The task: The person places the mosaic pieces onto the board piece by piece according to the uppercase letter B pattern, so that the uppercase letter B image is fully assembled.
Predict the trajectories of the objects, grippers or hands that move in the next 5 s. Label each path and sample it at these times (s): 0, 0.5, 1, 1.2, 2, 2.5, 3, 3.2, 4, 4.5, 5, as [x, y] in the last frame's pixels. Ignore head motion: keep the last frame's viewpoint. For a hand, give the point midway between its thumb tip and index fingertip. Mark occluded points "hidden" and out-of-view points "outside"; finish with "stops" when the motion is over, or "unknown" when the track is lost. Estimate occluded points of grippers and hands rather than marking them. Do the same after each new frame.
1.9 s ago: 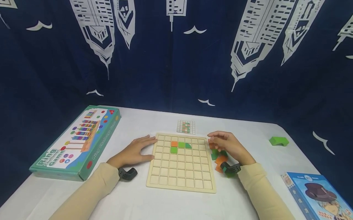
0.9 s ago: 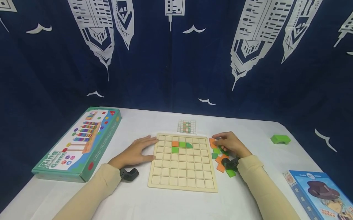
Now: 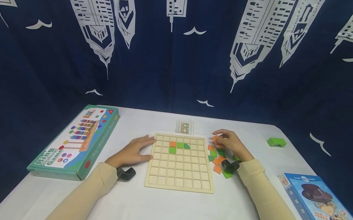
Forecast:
orange square tile: [213, 139] [207, 140] [198, 144] [193, 146] [176, 156] [172, 157] stops
right hand: [218, 138] [210, 139] [203, 145] [197, 147] [182, 156] [178, 158] [178, 158] [179, 157] [203, 150] [218, 147] [220, 151]

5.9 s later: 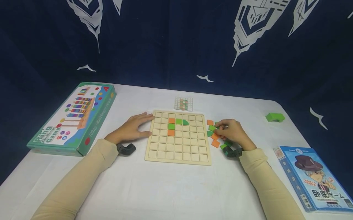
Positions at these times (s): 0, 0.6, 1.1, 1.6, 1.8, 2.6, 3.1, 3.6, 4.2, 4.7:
light green square tile: [212, 128] [211, 126] [203, 126] [190, 129] [186, 127] [180, 131] stops
right hand: [218, 130] [216, 127] [208, 128] [196, 130] [192, 129] [187, 131] [186, 134] [185, 134] [188, 130] [206, 117]

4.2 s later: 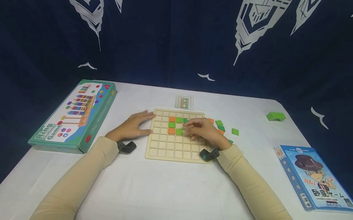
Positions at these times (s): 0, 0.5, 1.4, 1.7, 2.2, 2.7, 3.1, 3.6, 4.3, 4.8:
orange square tile: [211, 121] [211, 121] [211, 121] [211, 121] [211, 121] [211, 120] [210, 117] [205, 118] [192, 119] [189, 122]
right hand: [189, 128] [207, 116] [218, 116] [217, 119] [217, 122] [217, 122] [217, 120] [210, 119] [198, 120] [196, 123]

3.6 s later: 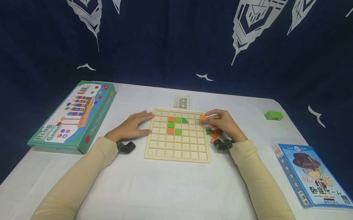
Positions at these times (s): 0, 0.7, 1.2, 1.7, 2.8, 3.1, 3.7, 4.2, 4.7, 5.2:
orange square tile: [204, 117] [191, 118] [188, 121] [186, 126] stops
right hand: [209, 119] [197, 120] [194, 123] [192, 126] [192, 126] [202, 123] [225, 121] [228, 124] [227, 130] [228, 128]

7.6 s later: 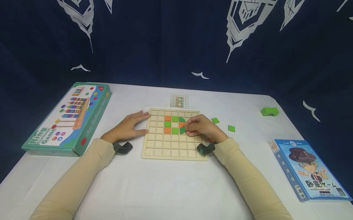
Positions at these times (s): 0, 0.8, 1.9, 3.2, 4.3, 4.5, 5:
light green square tile: [215, 120] [215, 120] [215, 120] [215, 120] [214, 120] [213, 119] [204, 119]
right hand: [188, 128] [188, 130] [195, 126] [222, 117] [220, 122] [219, 121] [210, 121]

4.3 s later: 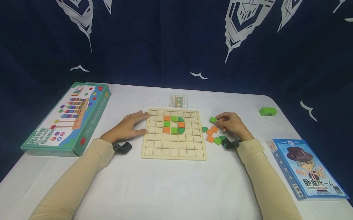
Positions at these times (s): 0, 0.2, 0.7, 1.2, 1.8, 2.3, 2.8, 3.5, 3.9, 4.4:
light green square tile: [213, 120] [212, 119] [203, 119] [193, 123] [179, 131] [172, 136] [168, 137] stops
right hand: [219, 122] [218, 121] [208, 121] [199, 124] [186, 131] [179, 137] [174, 137] [172, 138] [173, 138] [184, 131]

